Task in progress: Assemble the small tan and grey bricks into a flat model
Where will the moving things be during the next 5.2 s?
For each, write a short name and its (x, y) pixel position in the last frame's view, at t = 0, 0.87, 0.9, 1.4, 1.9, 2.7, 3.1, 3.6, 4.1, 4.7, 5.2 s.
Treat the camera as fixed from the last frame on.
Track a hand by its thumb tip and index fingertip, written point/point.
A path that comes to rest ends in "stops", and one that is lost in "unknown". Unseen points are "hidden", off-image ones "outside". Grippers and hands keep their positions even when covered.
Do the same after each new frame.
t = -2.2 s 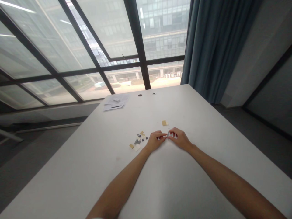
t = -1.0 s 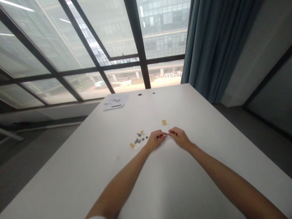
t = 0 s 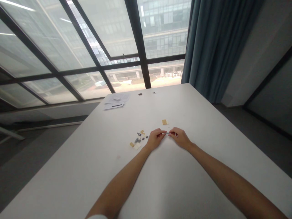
small narrow grey brick: (167, 133) (167, 134) (167, 134) (167, 134) (166, 135) (166, 135) (166, 136) (167, 136) (167, 135) (169, 133) (173, 118)
left hand: (166, 134)/(167, 133) (165, 133)/(165, 132) (165, 133)/(165, 132) (165, 134)/(166, 133) (165, 134)/(165, 134) (164, 134)/(165, 135) (163, 135)/(165, 135) (165, 135)/(166, 135) (166, 137)/(167, 137) (163, 134)/(165, 134) (160, 132)/(163, 129)
right hand: (169, 134)/(169, 135) (169, 135)/(168, 135) (168, 135)/(168, 135) (168, 137)/(165, 133) (168, 138)/(165, 134) (168, 139)/(165, 134) (168, 139)/(166, 135) (168, 138)/(167, 135) (169, 137)/(168, 134) (170, 135)/(169, 131) (173, 120)/(173, 117)

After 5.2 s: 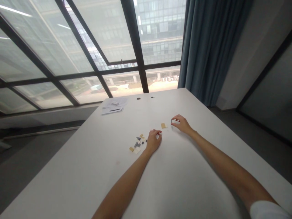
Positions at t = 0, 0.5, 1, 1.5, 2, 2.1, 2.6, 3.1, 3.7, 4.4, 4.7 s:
right hand: (171, 123)/(171, 120) (169, 127)/(169, 124) (169, 127)/(168, 125) (169, 127)/(168, 125) (169, 126)/(168, 125) (169, 127)/(168, 125) (169, 127)/(168, 125) (168, 127)/(167, 124) (169, 121)/(167, 118) (168, 137)/(166, 135) (168, 138)/(166, 137)

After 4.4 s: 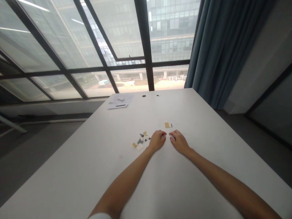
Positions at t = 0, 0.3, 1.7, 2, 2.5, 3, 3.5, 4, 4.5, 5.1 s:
flat grey rectangular brick: (141, 135) (141, 135) (141, 134) (138, 133) (165, 130) (171, 133) (171, 135) (171, 134) stops
left hand: (164, 135)/(167, 135) (164, 136)/(167, 136) (140, 134)/(141, 135) (136, 134)/(136, 134) (162, 131)/(163, 131) (170, 136)/(170, 135) (172, 138)/(170, 133) (171, 137)/(170, 131) (170, 136)/(171, 132) (169, 133)/(169, 132)

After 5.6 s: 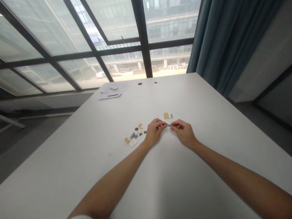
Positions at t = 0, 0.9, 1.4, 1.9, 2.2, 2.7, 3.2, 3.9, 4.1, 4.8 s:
left hand: (167, 125)/(167, 125) (166, 125)/(168, 124) (167, 125)/(167, 124) (169, 128)/(170, 122) (170, 128)/(168, 124) (169, 126)/(167, 125) (168, 126)/(167, 125) (171, 130)/(172, 123) (171, 130)/(172, 122) (169, 127)/(171, 122)

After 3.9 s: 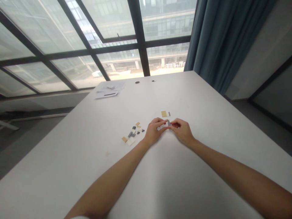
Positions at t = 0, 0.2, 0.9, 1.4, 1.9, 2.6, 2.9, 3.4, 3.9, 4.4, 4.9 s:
left hand: (169, 128)/(169, 120) (169, 128)/(170, 120) (167, 125)/(169, 120) (167, 126)/(168, 120) (167, 126)/(169, 121) (164, 123)/(166, 119) stops
right hand: (167, 126)/(171, 126) (168, 125)/(171, 126) (170, 125)/(168, 126) (170, 124)/(168, 125) (171, 123)/(169, 122) (170, 124)/(169, 124) (168, 126)/(169, 127) (169, 126)/(169, 128) (168, 127)/(166, 122) stops

